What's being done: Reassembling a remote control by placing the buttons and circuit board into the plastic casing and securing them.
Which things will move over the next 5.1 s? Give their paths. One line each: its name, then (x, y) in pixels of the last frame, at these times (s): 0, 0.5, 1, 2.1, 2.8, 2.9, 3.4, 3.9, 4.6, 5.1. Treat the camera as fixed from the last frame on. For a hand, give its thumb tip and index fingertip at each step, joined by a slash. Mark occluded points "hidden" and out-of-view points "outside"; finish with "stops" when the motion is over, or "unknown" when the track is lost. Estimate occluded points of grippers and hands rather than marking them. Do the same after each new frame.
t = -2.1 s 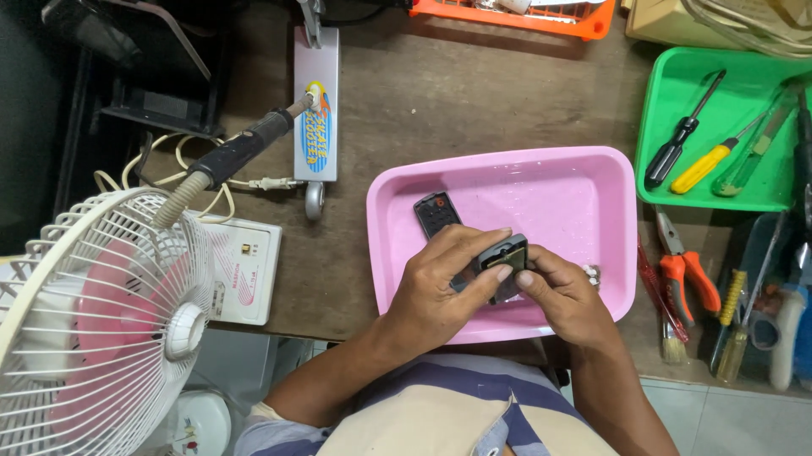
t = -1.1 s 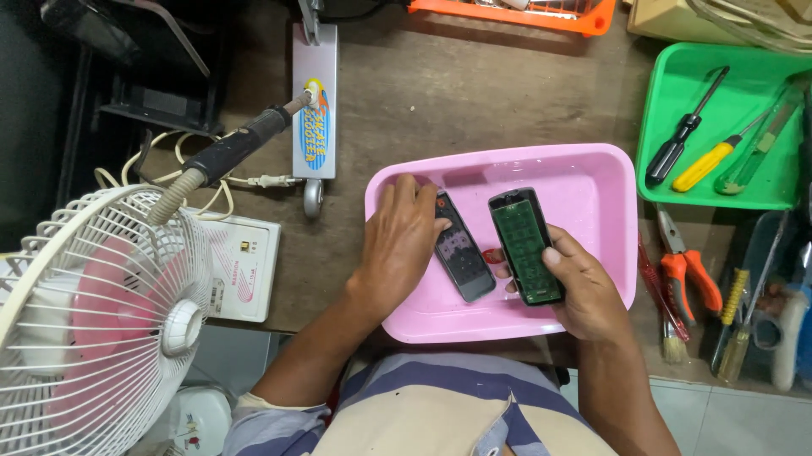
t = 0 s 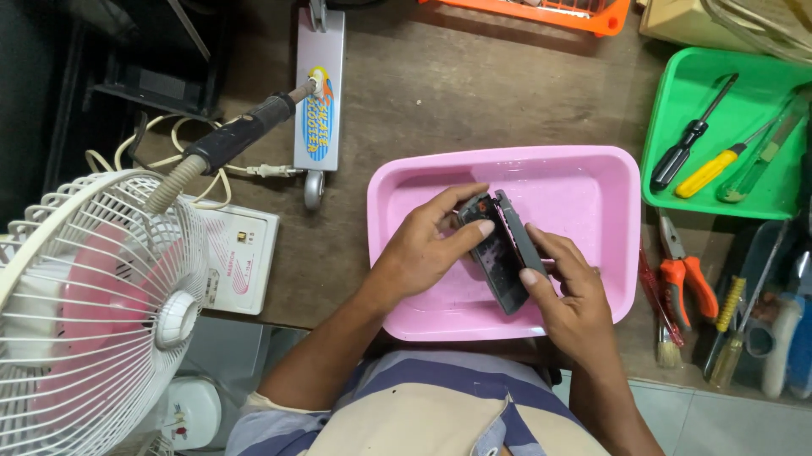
remote front casing with buttons: (494, 257) (487, 256) (480, 249) (485, 253) (497, 243) (499, 241) (507, 235) (492, 239) (495, 230) (493, 227)
gray remote back casing: (521, 243) (514, 248) (508, 250) (497, 241) (502, 246) (503, 247) (497, 243) (482, 252) (484, 242) (483, 236)
left hand: (483, 225)/(484, 186) (505, 259)/(493, 202) (505, 278)/(493, 214) (463, 218)/(460, 183) (444, 220)/(461, 176) (444, 222)/(464, 176) (465, 203)/(461, 178) (468, 202)/(462, 202) (480, 210)/(482, 173) (480, 210)/(482, 178)
right hand: (527, 272)/(531, 226) (515, 279)/(526, 233) (509, 290)/(525, 245) (497, 308)/(539, 235) (514, 302)/(549, 267) (515, 305)/(552, 270) (524, 285)/(540, 249) (548, 268)/(516, 272) (543, 269)/(525, 230) (508, 273)/(517, 228)

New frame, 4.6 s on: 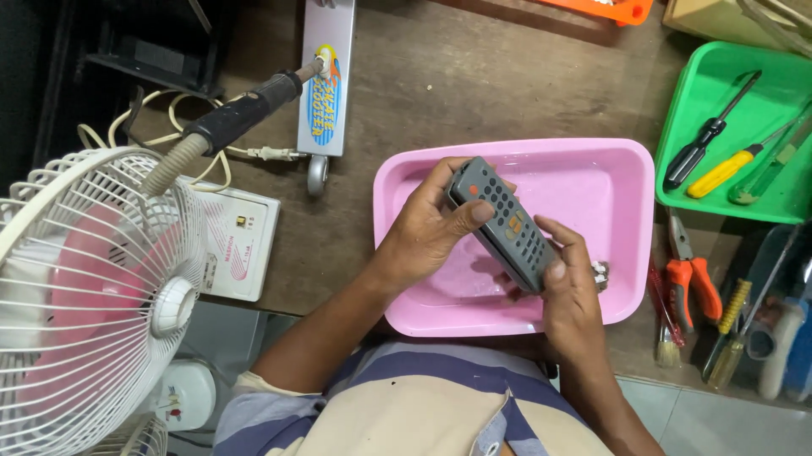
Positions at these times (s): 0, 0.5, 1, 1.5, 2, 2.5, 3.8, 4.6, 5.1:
remote front casing with buttons: (507, 224) (503, 222) (515, 245) (528, 268) (521, 272) (550, 272) (529, 343) stops
gray remote back casing: (494, 236) (492, 229) (500, 226) (505, 236) (500, 238) (496, 250) (476, 247) (495, 229) (509, 231)
green and brown circuit board: hidden hidden hidden hidden hidden (510, 252) (492, 243) (507, 224) (521, 228)
left hand: (494, 203)/(495, 165) (493, 202)/(494, 170) (507, 194)/(495, 173) (510, 205)/(504, 179) (504, 209)/(508, 191) (501, 210)/(518, 190) (489, 198)/(499, 167) (508, 243)/(512, 186) (520, 300)/(530, 210)
right hand: (553, 265)/(535, 224) (516, 268)/(528, 222) (533, 260)/(527, 221) (547, 265)/(534, 226) (538, 269)/(533, 226) (570, 278)/(552, 231) (503, 298)/(504, 277) (508, 286)/(523, 253) (517, 291)/(527, 257)

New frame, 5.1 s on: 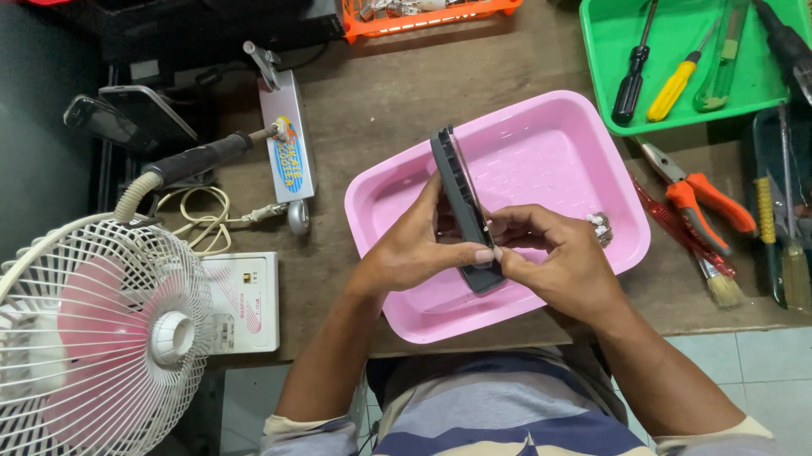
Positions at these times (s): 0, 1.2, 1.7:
green and brown circuit board: (471, 193) (492, 189) (523, 179)
left hand: (491, 257)/(474, 175) (500, 258)/(466, 151) (492, 251)/(433, 149)
right hand: (494, 254)/(492, 220) (492, 256)/(495, 205) (510, 255)/(514, 205)

